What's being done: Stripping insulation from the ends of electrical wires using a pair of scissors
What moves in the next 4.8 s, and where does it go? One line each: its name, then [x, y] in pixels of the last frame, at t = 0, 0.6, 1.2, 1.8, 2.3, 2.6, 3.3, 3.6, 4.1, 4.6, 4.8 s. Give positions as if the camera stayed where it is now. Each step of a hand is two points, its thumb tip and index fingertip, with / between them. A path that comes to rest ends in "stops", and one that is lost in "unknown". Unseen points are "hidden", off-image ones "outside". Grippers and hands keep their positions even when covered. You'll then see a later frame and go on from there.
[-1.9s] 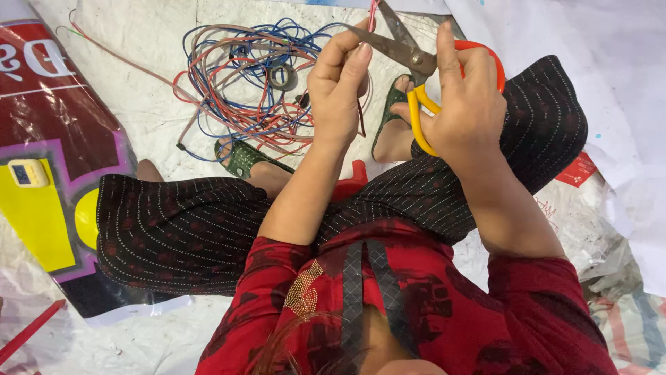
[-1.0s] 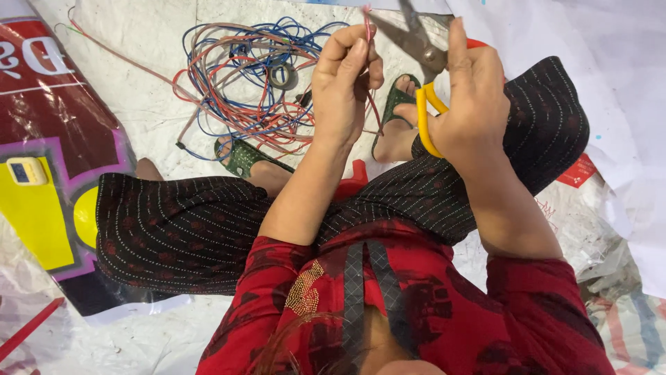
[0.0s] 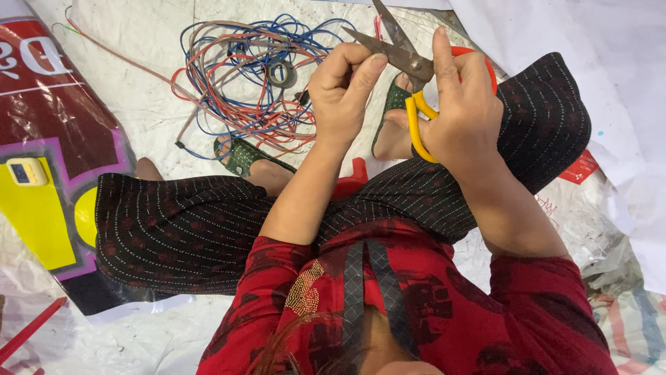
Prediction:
scissors with red and yellow handles: [419, 69] [422, 60] [418, 62] [417, 62] [420, 60] [425, 61] [418, 81] [421, 89] [447, 75] [482, 64] [500, 69]
short red wire: [369, 56] [371, 66] [370, 55] [370, 55] [373, 62] [371, 64] [361, 67] [361, 70] [361, 79] [365, 83] [384, 101]
left hand: [380, 62]/[375, 69] [367, 47]/[380, 22] [378, 57]/[375, 53] [377, 57]/[374, 62] [365, 49]/[373, 41] [371, 53]/[375, 27] [358, 58]/[367, 48] [354, 59]/[368, 50] [359, 49]/[374, 50] [374, 60]/[379, 49] [401, 81]/[402, 76]
right hand: [376, 109]/[438, 34] [378, 110]/[447, 25] [379, 115]/[435, 30] [379, 115]/[433, 30] [382, 120]/[434, 29] [394, 107]/[439, 29] [400, 123]/[410, 62] [416, 130]/[411, 79] [437, 129]/[433, 44] [468, 90]/[463, 44] [457, 92]/[488, 35]

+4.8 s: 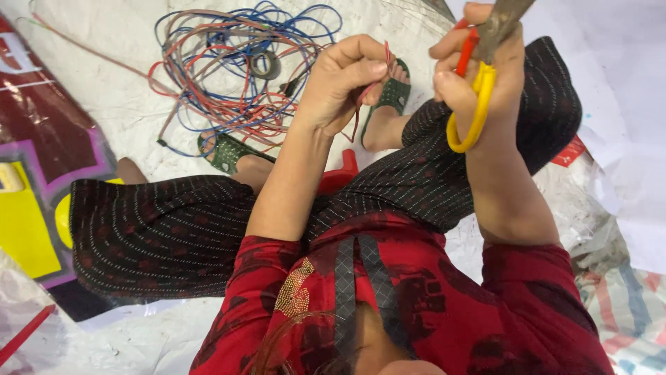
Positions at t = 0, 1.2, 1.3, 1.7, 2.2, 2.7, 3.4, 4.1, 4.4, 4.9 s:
scissors with red and yellow handles: [486, 52] [473, 45] [474, 49] [478, 43] [480, 39] [478, 38] [398, 49] [404, 51] [405, 52] [399, 51]
short red wire: [366, 90] [410, 80] [412, 78] [404, 78] [411, 74] [410, 70] [332, 30] [329, 41] [330, 40] [336, 40]
left hand: [383, 68]/[383, 63] [414, 84]/[413, 76] [414, 82]/[411, 67] [411, 83]/[417, 70] [412, 82]/[417, 74] [404, 77]/[412, 75] [335, 32]/[337, 19] [353, 46]/[342, 38] [349, 44]/[339, 37] [354, 47]/[351, 15]
right hand: [442, 77]/[472, 15] [435, 71]/[466, 10] [435, 75]/[469, 10] [436, 69]/[471, 10] [438, 66]/[488, 3] [434, 58]/outside [368, 108]/[403, 25] [373, 99]/[414, 20] [369, 108]/[411, 19] [355, 112]/[414, 12]

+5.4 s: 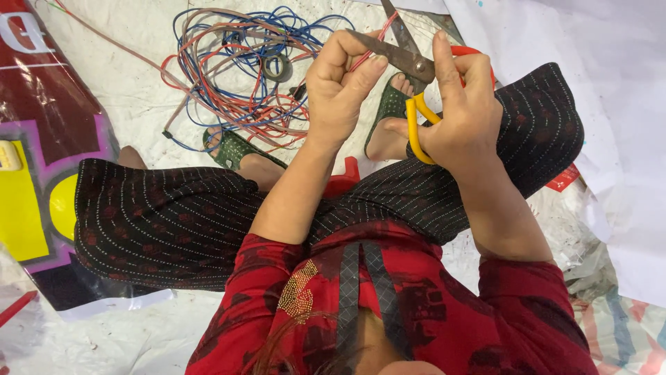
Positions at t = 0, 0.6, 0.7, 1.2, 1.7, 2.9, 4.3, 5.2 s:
scissors with red and yellow handles: [421, 70] [422, 71] [422, 70] [426, 65] [476, 84] [436, 62] [422, 65] [419, 70]
short red wire: [362, 58] [363, 60] [363, 59] [371, 54] [390, 63] [377, 43] [371, 45] [362, 54]
left hand: [381, 64]/[377, 53] [381, 65]/[368, 62] [380, 64]/[366, 61] [378, 54]/[390, 32] [391, 73]/[409, 37] [371, 53]/[382, 29] [369, 46]/[378, 24] [383, 61]/[378, 35]
right hand: [378, 113]/[438, 38] [373, 128]/[438, 38] [373, 129]/[437, 38] [372, 127]/[448, 33] [441, 97]/[476, 48] [384, 130]/[445, 35] [382, 120]/[434, 38] [384, 116]/[430, 42]

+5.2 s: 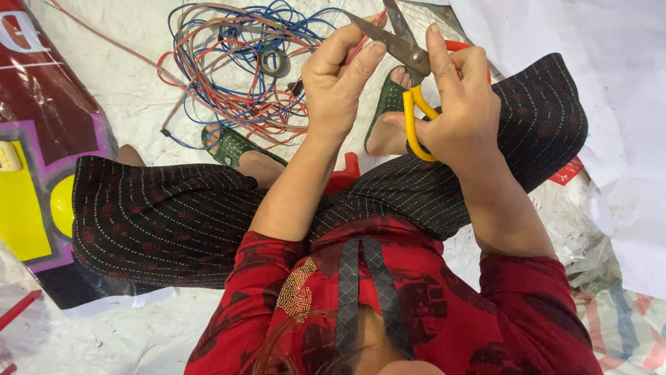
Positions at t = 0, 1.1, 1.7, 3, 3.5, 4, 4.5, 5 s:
scissors with red and yellow handles: [419, 61] [470, 64] [496, 74] [429, 63] [428, 63] [427, 63] [425, 63] [444, 60]
short red wire: [360, 46] [391, 36] [435, 96] [373, 44] [373, 46] [374, 42] [376, 40] [377, 30]
left hand: [382, 53]/[376, 26] [380, 47]/[396, 31] [430, 105]/[438, 100] [387, 50]/[385, 33] [385, 52]/[376, 52] [383, 49]/[377, 53] [385, 51]/[377, 51] [371, 44]/[384, 17]
right hand: [384, 110]/[430, 32] [434, 95]/[482, 28] [452, 94]/[486, 39] [399, 105]/[437, 34] [401, 105]/[436, 36] [398, 103]/[435, 36] [398, 104]/[434, 37] [403, 109]/[463, 30]

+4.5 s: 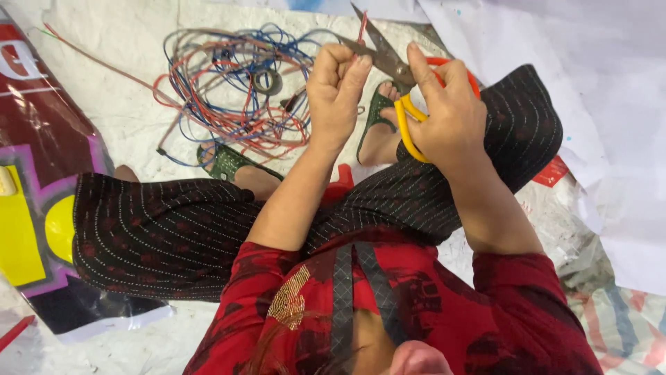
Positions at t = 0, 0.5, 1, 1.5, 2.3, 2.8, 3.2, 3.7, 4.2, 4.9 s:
scissors with red and yellow handles: [404, 74] [421, 70] [409, 76] stops
left hand: [365, 63]/[359, 64] [353, 58]/[363, 33] [365, 66]/[366, 43] [367, 65]/[363, 67] [366, 65]/[362, 67] [357, 57]/[371, 38] [371, 70]/[374, 43] [373, 69]/[368, 71] stops
right hand: [382, 113]/[410, 49] [387, 117]/[436, 42] [382, 121]/[427, 46] [385, 115]/[424, 49] [381, 120]/[423, 48] [372, 121]/[417, 47] [371, 123]/[413, 48] [372, 124]/[413, 49] [378, 116]/[414, 47] [372, 119]/[418, 46]

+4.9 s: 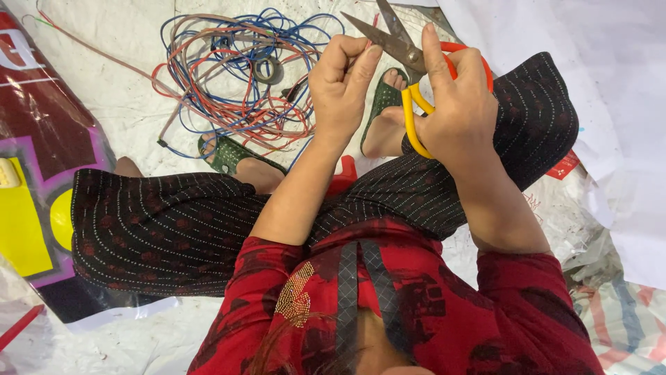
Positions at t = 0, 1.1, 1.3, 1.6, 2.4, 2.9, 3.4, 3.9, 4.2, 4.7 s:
scissors with red and yellow handles: [414, 59] [415, 62] [433, 54] [416, 57] [409, 57] [410, 58] [410, 61] [409, 61] [442, 46] [409, 58]
short red wire: [366, 47] [362, 42] [360, 33] [361, 35] [362, 42] [361, 44] [355, 51] [360, 46] [361, 35] [361, 41]
left hand: [377, 53]/[374, 55] [357, 46]/[370, 42] [354, 42]/[369, 22] [356, 42]/[371, 24] [377, 48]/[376, 34] [378, 52]/[378, 32] [376, 51]/[368, 57] [373, 49]/[364, 63] [361, 47]/[373, 25] [358, 49]/[370, 39]
right hand: [377, 110]/[428, 31] [417, 84]/[425, 36] [392, 95]/[448, 20] [377, 126]/[423, 27] [365, 121]/[415, 34] [366, 123]/[414, 37] [371, 121]/[412, 37] [373, 121]/[410, 38] [380, 111]/[455, 17] [390, 104]/[413, 39]

